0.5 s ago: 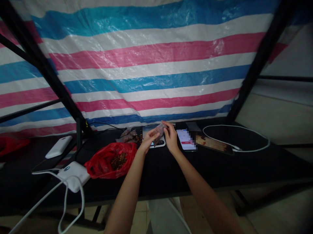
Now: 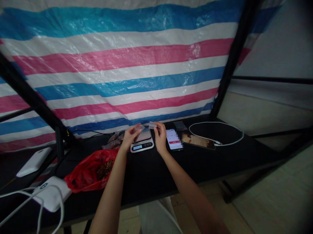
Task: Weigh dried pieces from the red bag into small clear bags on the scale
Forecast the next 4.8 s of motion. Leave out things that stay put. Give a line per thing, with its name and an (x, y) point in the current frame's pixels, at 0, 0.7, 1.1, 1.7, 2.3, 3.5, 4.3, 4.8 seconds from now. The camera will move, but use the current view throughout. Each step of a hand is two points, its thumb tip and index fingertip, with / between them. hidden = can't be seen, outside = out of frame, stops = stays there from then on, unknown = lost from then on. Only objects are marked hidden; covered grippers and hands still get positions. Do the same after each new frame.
smartphone with amber screen: (198, 141) (198, 141) (198, 141) (198, 141) (200, 142) (196, 150) (198, 160) (179, 165)
white charging cable: (230, 125) (230, 125) (230, 125) (230, 125) (230, 125) (229, 140) (238, 150) (237, 152)
left hand: (142, 129)/(141, 124) (148, 133)/(146, 126) (141, 133)/(142, 129) (141, 134)/(143, 131) (140, 134)/(143, 131) (143, 134)/(145, 129) (178, 171)/(175, 163) (173, 163)/(170, 157)
right hand: (156, 128)/(154, 123) (152, 129)/(151, 124) (154, 133)/(155, 130) (180, 132)/(183, 126) (207, 148)/(210, 137) (197, 159)/(205, 145) (197, 171)/(207, 155) (195, 174)/(197, 160)

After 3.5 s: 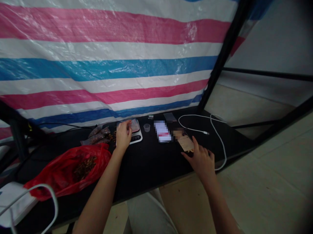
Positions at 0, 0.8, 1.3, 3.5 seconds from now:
smartphone with amber screen: (185, 142) (187, 152) (168, 159) (185, 139)
white charging cable: (217, 132) (225, 142) (227, 146) (232, 149)
left hand: (130, 127)/(132, 122) (167, 166)/(164, 158) (162, 158)/(159, 151) (135, 167)/(136, 156)
right hand: (185, 151)/(194, 137) (185, 163)/(195, 147) (184, 168)/(186, 153) (188, 136)/(182, 131)

